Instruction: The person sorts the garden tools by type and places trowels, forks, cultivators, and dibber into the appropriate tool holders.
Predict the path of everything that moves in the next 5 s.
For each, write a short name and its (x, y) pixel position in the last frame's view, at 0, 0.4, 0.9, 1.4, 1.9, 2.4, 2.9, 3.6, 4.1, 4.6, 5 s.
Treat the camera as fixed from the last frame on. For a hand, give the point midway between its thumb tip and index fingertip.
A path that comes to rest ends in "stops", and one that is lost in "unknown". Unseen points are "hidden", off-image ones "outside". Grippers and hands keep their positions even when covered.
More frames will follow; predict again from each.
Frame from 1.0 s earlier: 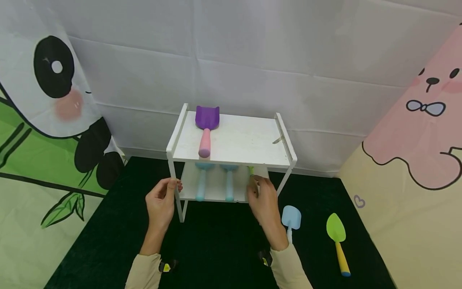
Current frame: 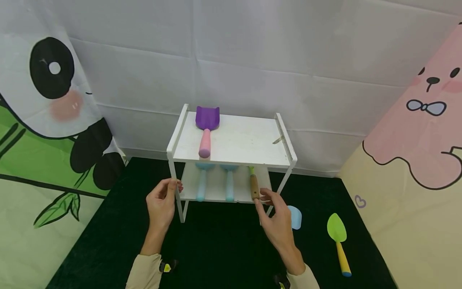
light blue trowel: (295, 222) (295, 222) (295, 222) (295, 222) (295, 222) (295, 222) (295, 222) (290, 231) stops
right hand: (251, 195) (261, 201) (274, 206) (280, 214) (284, 223) (287, 232) (286, 238) (283, 239) (284, 239) (285, 237) (287, 236)

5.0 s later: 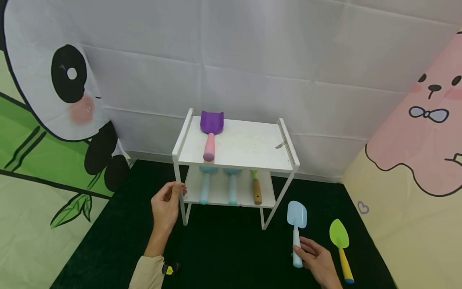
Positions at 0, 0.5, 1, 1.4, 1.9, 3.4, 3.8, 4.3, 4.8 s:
light blue trowel: (296, 229) (298, 225) (302, 226) (303, 224) (296, 218) (267, 186) (262, 177) (257, 162) (254, 151)
right hand: (290, 240) (292, 239) (295, 242) (296, 243) (290, 238) (266, 207) (262, 198) (255, 182) (251, 169)

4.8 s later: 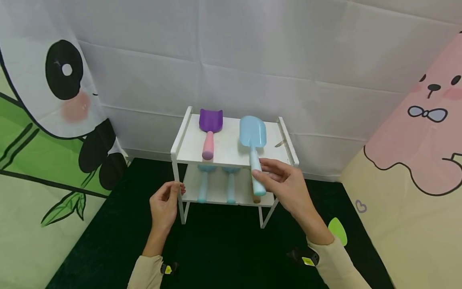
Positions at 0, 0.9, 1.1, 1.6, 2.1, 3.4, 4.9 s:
light blue trowel: (253, 150) (247, 140) (245, 138) (242, 137) (240, 134) stops
right hand: (250, 168) (242, 150) (240, 147) (236, 142) (233, 140) (238, 142) (260, 177)

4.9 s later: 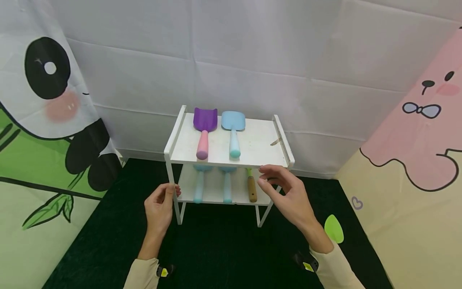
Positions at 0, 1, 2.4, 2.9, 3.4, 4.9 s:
right hand: (255, 176) (274, 196) (300, 218) (310, 225) (321, 235) (330, 258)

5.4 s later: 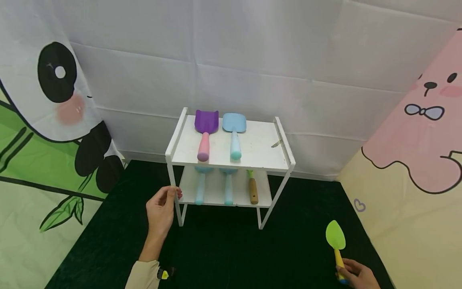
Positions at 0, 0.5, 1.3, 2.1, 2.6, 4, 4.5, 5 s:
green trowel with yellow handle: (337, 250) (334, 252) (329, 243) (322, 233) (319, 229) (296, 211) (281, 204) (267, 192)
right hand: (330, 262) (325, 265) (324, 258) (321, 253) (320, 250) (302, 235) (292, 224) (285, 214)

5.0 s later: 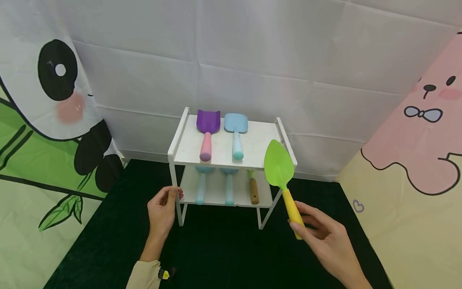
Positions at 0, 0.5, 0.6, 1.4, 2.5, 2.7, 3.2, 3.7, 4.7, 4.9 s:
green trowel with yellow handle: (284, 188) (279, 176) (278, 174) (274, 165) (270, 156) (269, 153) (267, 146) (266, 140) stops
right hand: (287, 214) (281, 202) (280, 199) (276, 187) (271, 166) (269, 162) (265, 154) (261, 147) (259, 144) (262, 143)

